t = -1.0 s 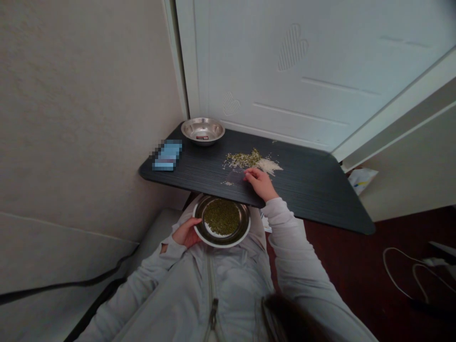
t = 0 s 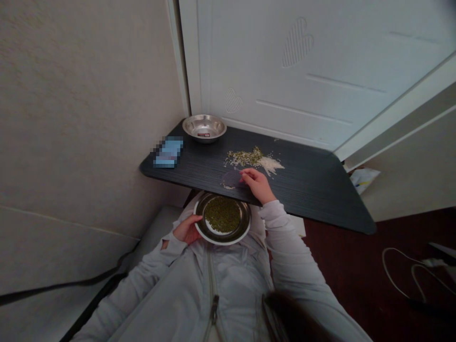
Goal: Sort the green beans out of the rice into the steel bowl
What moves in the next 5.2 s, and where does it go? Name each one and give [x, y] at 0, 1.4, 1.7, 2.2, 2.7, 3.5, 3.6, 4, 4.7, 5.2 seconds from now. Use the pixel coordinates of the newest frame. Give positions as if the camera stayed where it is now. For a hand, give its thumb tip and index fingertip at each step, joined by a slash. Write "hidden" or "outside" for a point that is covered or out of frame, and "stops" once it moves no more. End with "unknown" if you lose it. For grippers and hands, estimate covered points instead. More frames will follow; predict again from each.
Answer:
clear plastic scraper: [233, 178] [234, 178] [240, 178] [247, 185] [243, 188] [247, 184] stops
right hand: [243, 175]/[240, 175] [244, 176]/[241, 175] [250, 174]/[247, 176] [256, 182]/[254, 183] [252, 185]/[251, 187] [256, 182]/[255, 185] stops

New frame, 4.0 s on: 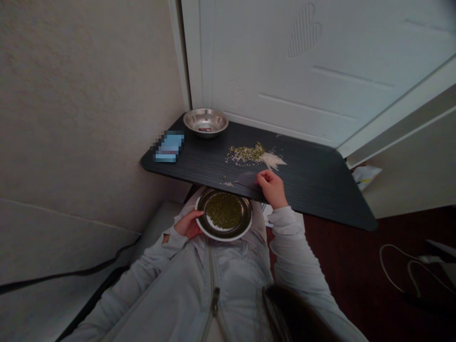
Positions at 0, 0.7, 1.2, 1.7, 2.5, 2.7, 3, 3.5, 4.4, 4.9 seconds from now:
clear plastic scraper: [248, 179] [247, 179] [250, 178] [245, 188] [249, 181] [247, 180] [246, 181] [245, 183] [233, 183] [237, 184]
right hand: [257, 177]/[257, 179] [256, 178]/[255, 179] [259, 177]/[258, 179] [255, 189]/[254, 190] [258, 179]/[255, 180] [256, 178]/[253, 179] [256, 180]/[252, 180] [254, 181]/[250, 181] [242, 186]/[243, 187] [245, 187]/[245, 189]

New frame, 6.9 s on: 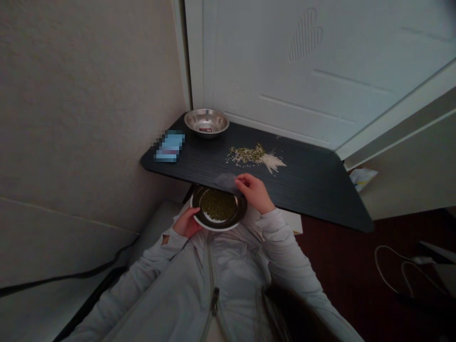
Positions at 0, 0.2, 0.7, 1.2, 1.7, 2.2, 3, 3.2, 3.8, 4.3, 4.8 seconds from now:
clear plastic scraper: [226, 181] [228, 178] [263, 174] [276, 169] [264, 157] [253, 160] [255, 169] [251, 171] [243, 174] [238, 178] [239, 179]
right hand: [235, 182]/[233, 183] [236, 179]/[236, 181] [270, 174]/[270, 177] [281, 167]/[282, 170] [272, 156]/[269, 154] [260, 161]/[258, 159] [264, 169]/[262, 168] [260, 172]/[258, 171] [253, 174]/[251, 173] [248, 177]/[246, 177] [250, 178]/[248, 178]

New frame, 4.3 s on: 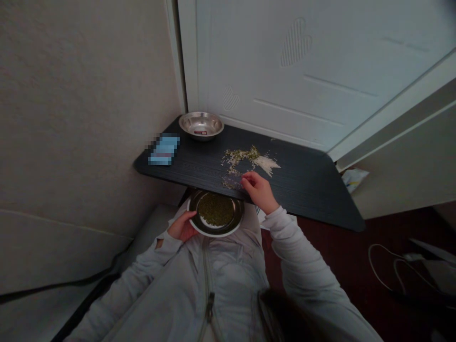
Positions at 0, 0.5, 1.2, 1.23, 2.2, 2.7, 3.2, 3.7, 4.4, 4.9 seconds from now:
clear plastic scraper: [233, 181] [235, 182] [234, 181] [234, 181] [241, 181] [240, 180] [239, 180] [240, 181] [243, 181] [244, 186]
right hand: [243, 180]/[241, 179] [245, 180]/[243, 180] [244, 180]/[243, 179] [244, 180]/[243, 180] [249, 181]/[248, 181] [249, 180]/[247, 180] [249, 179]/[247, 179] [248, 180]/[247, 180] [250, 180]/[249, 180] [253, 184]/[253, 183]

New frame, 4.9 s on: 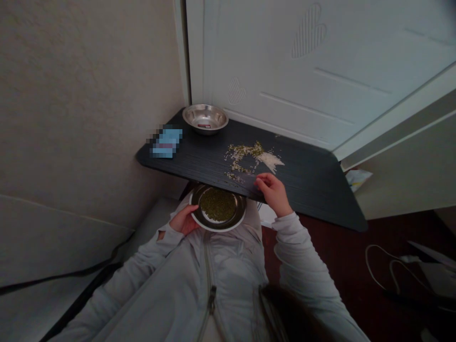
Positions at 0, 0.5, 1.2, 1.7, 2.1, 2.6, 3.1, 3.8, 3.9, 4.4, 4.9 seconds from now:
clear plastic scraper: [247, 181] [248, 190] [237, 187] [226, 177] [222, 180] [244, 175] [241, 174] [238, 178] stops
right hand: [256, 179]/[256, 179] [257, 189]/[257, 189] [246, 188]/[246, 188] [236, 177]/[236, 178] [232, 178]/[231, 178] [251, 172]/[250, 172] [251, 172]/[249, 173] [248, 176]/[246, 177] [248, 177]/[246, 177] [247, 181]/[245, 182] [248, 181]/[245, 181]

